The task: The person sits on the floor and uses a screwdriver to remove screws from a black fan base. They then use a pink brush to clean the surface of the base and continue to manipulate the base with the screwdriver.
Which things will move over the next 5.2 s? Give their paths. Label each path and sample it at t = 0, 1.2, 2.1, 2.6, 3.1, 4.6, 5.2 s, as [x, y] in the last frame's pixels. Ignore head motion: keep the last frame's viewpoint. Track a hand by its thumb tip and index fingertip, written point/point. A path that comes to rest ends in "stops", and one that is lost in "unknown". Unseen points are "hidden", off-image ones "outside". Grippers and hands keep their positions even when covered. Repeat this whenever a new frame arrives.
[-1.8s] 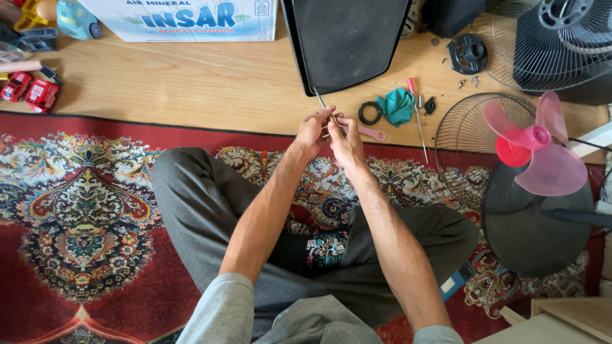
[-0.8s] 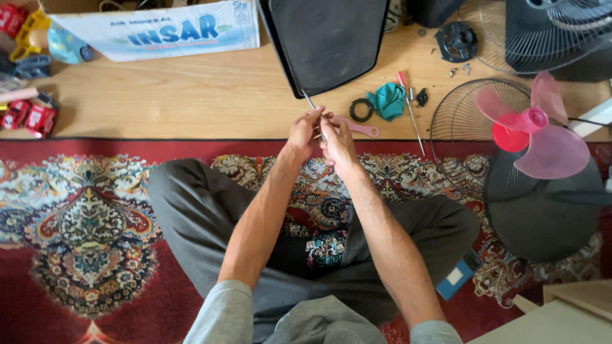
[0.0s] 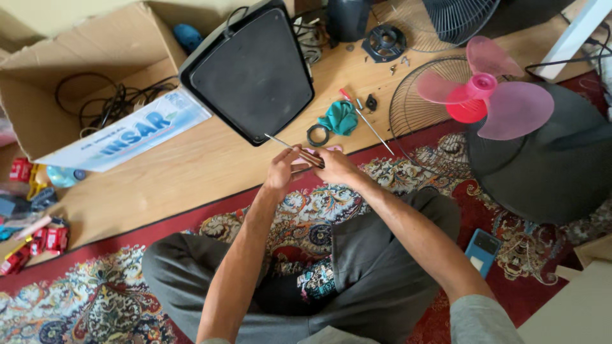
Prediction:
screwdriver with patterned handle: [301, 153] [339, 144] [342, 148] stops
pink brush: [325, 150] [315, 161] [311, 151] [281, 118] [210, 100] [213, 97] [266, 32]
black fan base: [251, 76] [251, 76] [251, 76] [262, 85] [262, 85] [262, 77] [261, 83]
left hand: [296, 149]/[303, 147] [303, 160]/[305, 141] [295, 148]/[303, 135] [211, 105]/[165, 88] [203, 103]/[189, 100] [202, 100]/[186, 95] [205, 98]/[189, 99]
right hand: [313, 169]/[307, 154] [357, 151]/[351, 143] [317, 158]/[311, 157] [287, 131]/[286, 128] [203, 100]/[215, 98] [208, 99]/[222, 103] [259, 35]/[268, 42]

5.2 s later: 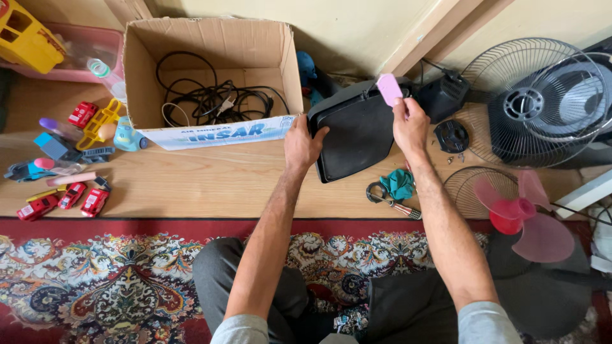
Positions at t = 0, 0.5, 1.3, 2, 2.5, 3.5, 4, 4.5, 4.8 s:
pink brush: [394, 97] [396, 88] [392, 94] [340, 122] [329, 131] [327, 164] [330, 182] [377, 188] [373, 194]
left hand: [327, 129]/[310, 123] [329, 127]/[311, 123] [329, 128]/[311, 120] [330, 130]/[311, 120] [306, 114]/[305, 98] [317, 124]/[310, 102] [315, 125]/[310, 107] [321, 129]/[323, 109] [347, 159]/[357, 144]
right hand: [398, 101]/[398, 107] [401, 87]/[406, 91] [397, 93]/[402, 100] [344, 122]/[350, 128] [334, 133]/[344, 137] [329, 166]/[340, 169] [333, 183]/[340, 182] [382, 190]/[385, 191] [371, 195]/[374, 193]

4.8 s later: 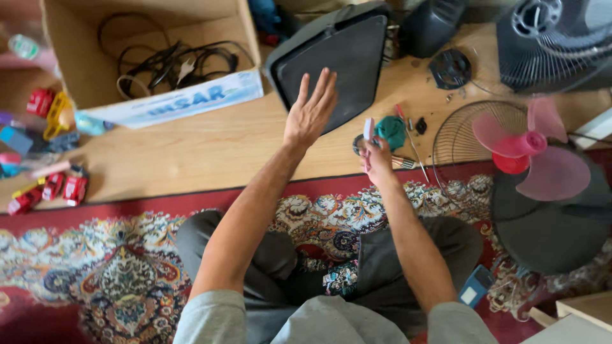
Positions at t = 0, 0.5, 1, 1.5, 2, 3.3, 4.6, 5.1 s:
pink brush: [368, 140] [400, 59] [392, 65] [379, 114] [355, 133] [315, 154] [333, 47] [375, 34]
black fan base: [330, 69] [320, 77] [317, 77] [324, 80] [323, 80] [319, 82] stops
left hand: [326, 109]/[333, 89] [313, 107]/[346, 87] [316, 108]/[344, 87] [315, 110]/[344, 90] [310, 110]/[345, 91] [306, 107]/[342, 87] [322, 110]/[340, 89] [317, 109]/[342, 89]
right hand: [366, 141]/[370, 138] [376, 75]/[387, 61] [366, 85]/[376, 72] [358, 127]/[365, 122] [335, 140]/[341, 140] [291, 171]/[301, 170] [333, 50]/[340, 58] [377, 38]/[379, 43]

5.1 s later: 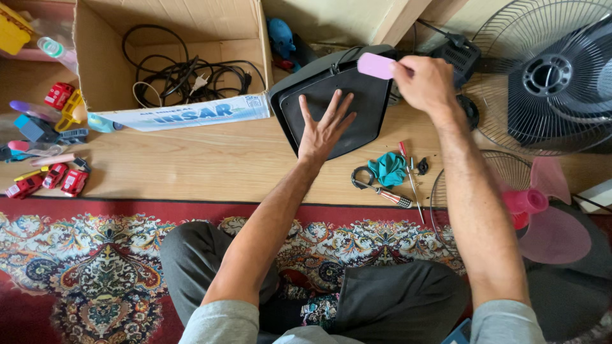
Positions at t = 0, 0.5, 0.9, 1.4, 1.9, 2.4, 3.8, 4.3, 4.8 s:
screwdriver with patterned handle: [385, 194] [385, 194] [385, 194] [385, 194] [385, 194] [385, 194] hidden [377, 184] [379, 182]
pink brush: [384, 68] [400, 64] [420, 89] [399, 138] [385, 148] [394, 153] stops
black fan base: [331, 105] [331, 104] [334, 102] [335, 101] [339, 98] [338, 103] [344, 115] stops
left hand: [326, 127]/[353, 111] [322, 128]/[352, 110] [322, 126]/[352, 109] [313, 126]/[348, 110] [309, 126]/[346, 109] [305, 126]/[344, 109] [371, 178]/[369, 176] [357, 177]/[356, 181] [343, 172]/[342, 176]
right hand: [394, 66]/[395, 71] [403, 63]/[408, 71] [421, 91]/[421, 99] [393, 148]/[394, 147] [375, 155]/[376, 155] [409, 179]/[407, 180] [382, 183]/[381, 177] [382, 190]/[383, 182] [386, 188]/[382, 180]

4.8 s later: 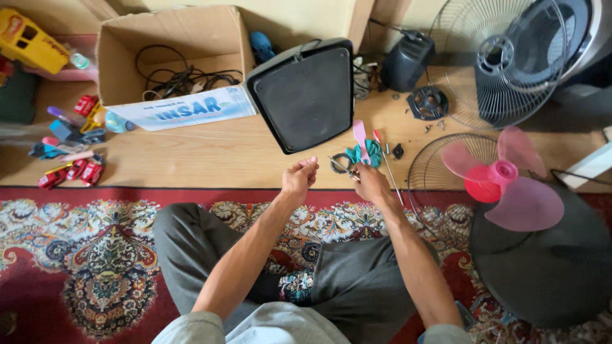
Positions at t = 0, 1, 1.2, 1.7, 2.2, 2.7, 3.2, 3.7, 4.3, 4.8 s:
screwdriver with patterned handle: [352, 174] [294, 210] [288, 211] [286, 206] [293, 206] [298, 179] [289, 143] [283, 130] stops
black fan base: [305, 97] [305, 97] [305, 97] [305, 97] [305, 97] [305, 97] [304, 92] [300, 86] [300, 84] [304, 90]
small metal screw: hidden [281, 138] [275, 140] [273, 140] [289, 150] [286, 130] [276, 102] [269, 93] [267, 91] [273, 90]
left hand: [314, 160]/[314, 164] [260, 143]/[274, 142] [252, 142]/[267, 141] [250, 142]/[262, 141] [278, 149]/[288, 153] [279, 133]/[284, 129] [266, 100]/[253, 91] [261, 94]/[253, 92] stops
right hand: [358, 178]/[354, 171] [283, 215]/[282, 173] [276, 215]/[276, 172] [275, 209]/[272, 169] [276, 188]/[274, 151] [280, 157]/[277, 130] [271, 124]/[268, 101] [263, 110]/[261, 90] [259, 108]/[258, 88] [267, 107]/[265, 88]

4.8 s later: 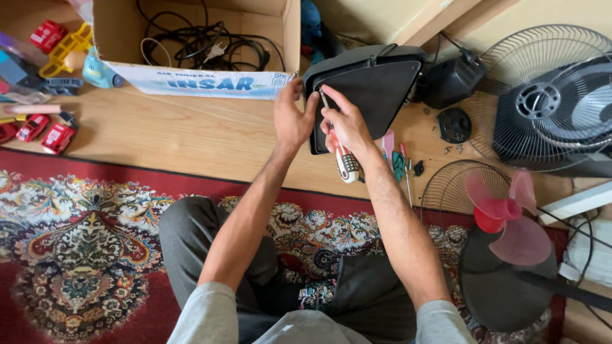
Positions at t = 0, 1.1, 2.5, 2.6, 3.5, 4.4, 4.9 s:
left hand: [316, 94]/[301, 84] [320, 98]/[330, 96] [317, 95]/[325, 93] stops
right hand: [324, 112]/[322, 88] [323, 140]/[337, 102] [336, 152]/[348, 133] [339, 158]/[347, 132] [337, 158]/[347, 133] [341, 160]/[339, 132] [337, 149]/[348, 135]

